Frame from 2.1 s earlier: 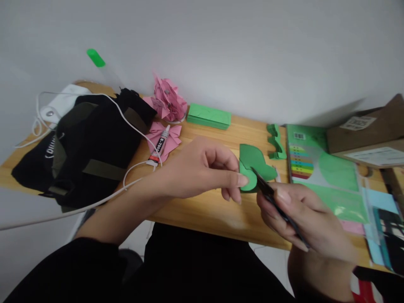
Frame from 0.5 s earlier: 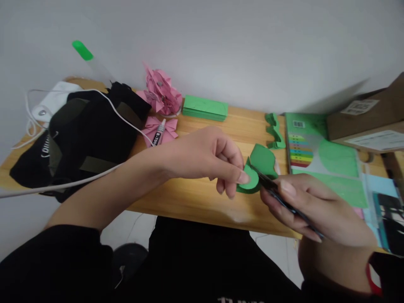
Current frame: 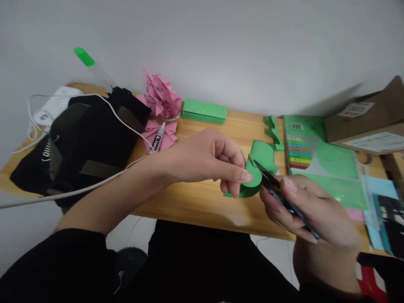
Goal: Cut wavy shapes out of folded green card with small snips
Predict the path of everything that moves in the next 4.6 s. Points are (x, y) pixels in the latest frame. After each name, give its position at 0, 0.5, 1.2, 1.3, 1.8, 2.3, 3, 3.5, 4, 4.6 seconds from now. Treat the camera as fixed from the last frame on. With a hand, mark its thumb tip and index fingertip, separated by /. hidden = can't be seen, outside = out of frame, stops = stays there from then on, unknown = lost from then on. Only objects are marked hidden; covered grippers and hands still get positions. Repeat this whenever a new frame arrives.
small blue-handled snips: (283, 199) (276, 194) (289, 154) (281, 162) (299, 158) (312, 162) (315, 164) (279, 201) (279, 191) (275, 187)
wavy green card cutout: (255, 171) (253, 165) (247, 174) (247, 183) (259, 172) (272, 168) (277, 160) (271, 150) (274, 156) (272, 155)
left hand: (253, 183)/(239, 188) (258, 185)/(240, 182) (244, 177)/(230, 181) (248, 182)/(232, 186) (255, 183)/(255, 178) (269, 180)/(275, 164) (268, 164)/(266, 160) (259, 154)/(256, 150) (263, 161)/(261, 157) (262, 161)/(258, 157)
right hand: (278, 178)/(276, 215) (273, 175)/(273, 209) (272, 165)/(270, 167) (248, 169)/(277, 183) (268, 160)/(287, 179) (278, 158)/(297, 186) (283, 155)/(289, 173) (280, 183)/(261, 203) (284, 173)/(260, 197) (280, 169)/(262, 195)

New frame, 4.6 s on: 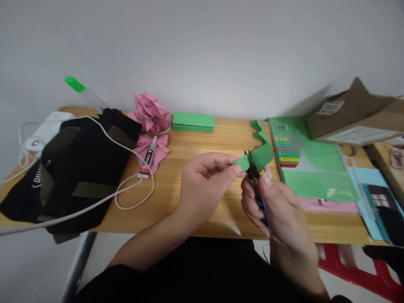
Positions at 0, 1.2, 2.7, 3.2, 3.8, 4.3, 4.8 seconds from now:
small blue-handled snips: (259, 190) (251, 186) (250, 189) (248, 191) (247, 190) (258, 184) (256, 184)
wavy green card cutout: (252, 160) (252, 160) (256, 166) (256, 172) (240, 172) stops
small green card offcut: hidden hidden hidden hidden hidden (231, 169) (236, 192)
left hand: (244, 166)/(240, 163) (244, 165)/(236, 160) (244, 168)/(234, 165) (238, 172)/(234, 168) (232, 173)/(227, 170) (233, 172)/(227, 170) (238, 194)/(235, 192)
right hand: (260, 172)/(249, 199) (257, 172)/(247, 198) (257, 177)/(255, 206) (254, 179)/(260, 213) (238, 175)/(240, 195) (250, 174)/(241, 192) (241, 185)/(242, 193)

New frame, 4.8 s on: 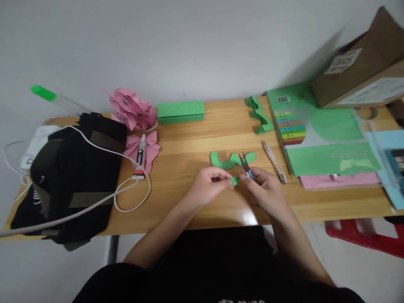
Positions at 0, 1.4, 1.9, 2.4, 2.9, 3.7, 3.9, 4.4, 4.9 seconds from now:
small blue-handled snips: (248, 173) (401, 205) (369, 169) (290, 183) (269, 173) (264, 164) stops
wavy green card cutout: (232, 160) (232, 160) (232, 160) (235, 159) (232, 160) (237, 157) (238, 147) (222, 146) (219, 153)
green paper pack in plastic sleeve: (319, 133) (369, 112) (366, 108) (317, 133) stops
left hand: (237, 183)/(234, 181) (366, 85)/(347, 101) (372, 82)/(352, 99) (229, 169)/(230, 156) (221, 168)/(215, 152) (222, 163)/(214, 157) (219, 165)/(215, 157) (210, 154)/(200, 134) (204, 156)/(209, 155)
right hand: (238, 174)/(241, 181) (394, 181)/(400, 204) outside/(402, 129) (278, 184)/(282, 185) (264, 178)/(269, 173) (230, 168)/(224, 173) (226, 157)/(221, 162) (227, 157)/(218, 155) (226, 157)/(217, 152)

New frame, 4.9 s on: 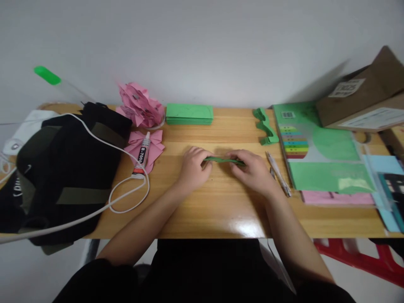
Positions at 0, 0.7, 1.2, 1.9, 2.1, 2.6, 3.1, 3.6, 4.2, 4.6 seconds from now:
left hand: (208, 161)/(213, 161) (211, 163)/(218, 155) (213, 163)/(216, 164) (215, 162)/(215, 156) (214, 158)/(213, 156) (215, 157)/(214, 153) (216, 157)/(214, 156) (219, 163)/(215, 153) stops
right hand: (231, 164)/(223, 158) (230, 166)/(222, 161) (228, 164)/(222, 163) (229, 164)/(228, 168) (228, 164)/(229, 169) (227, 165)/(223, 160) (224, 171)/(217, 166) (224, 171)/(217, 165) (221, 175)/(217, 169) (220, 176)/(217, 173)

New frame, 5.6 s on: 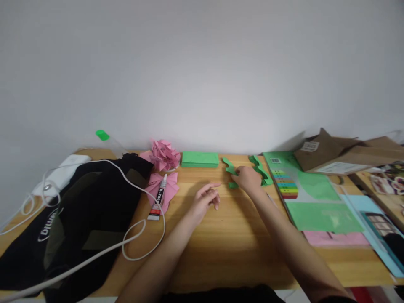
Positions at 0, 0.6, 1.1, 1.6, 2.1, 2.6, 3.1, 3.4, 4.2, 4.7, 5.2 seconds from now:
stack of folded green cards: (200, 160) (200, 160) (200, 160) (196, 160) (198, 161) (204, 163) (218, 209) (222, 211) (224, 215) (224, 217) (225, 218)
left hand: (220, 190)/(221, 185) (220, 192)/(220, 187) (219, 192)/(219, 188) (220, 193)/(220, 190) (220, 195)/(220, 191) (220, 188)/(215, 196) (220, 194)/(227, 194) (221, 195)/(232, 195) (223, 212)/(227, 205) (230, 210)/(227, 205) (227, 212)/(229, 210)

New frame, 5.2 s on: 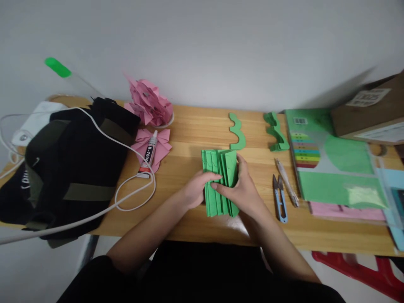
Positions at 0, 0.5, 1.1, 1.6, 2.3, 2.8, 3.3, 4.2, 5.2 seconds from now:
stack of folded green cards: (220, 183) (221, 184) (221, 184) (220, 182) (217, 182) (214, 183) (202, 164) (215, 161) (244, 197)
left hand: (224, 177)/(227, 175) (226, 174)/(229, 173) (231, 176)/(231, 171) (232, 176)/(233, 169) (224, 192)/(230, 170) (224, 190)/(225, 180) (215, 170)/(213, 159) (218, 162)/(223, 161) (238, 212)/(249, 200)
right hand: (212, 183)/(231, 152) (209, 185)/(232, 151) (210, 185)/(231, 152) (209, 186)/(231, 152) (207, 194)/(224, 162) (205, 188)/(220, 166) (200, 189)/(213, 158) (213, 176)/(221, 164) (233, 211)/(238, 176)

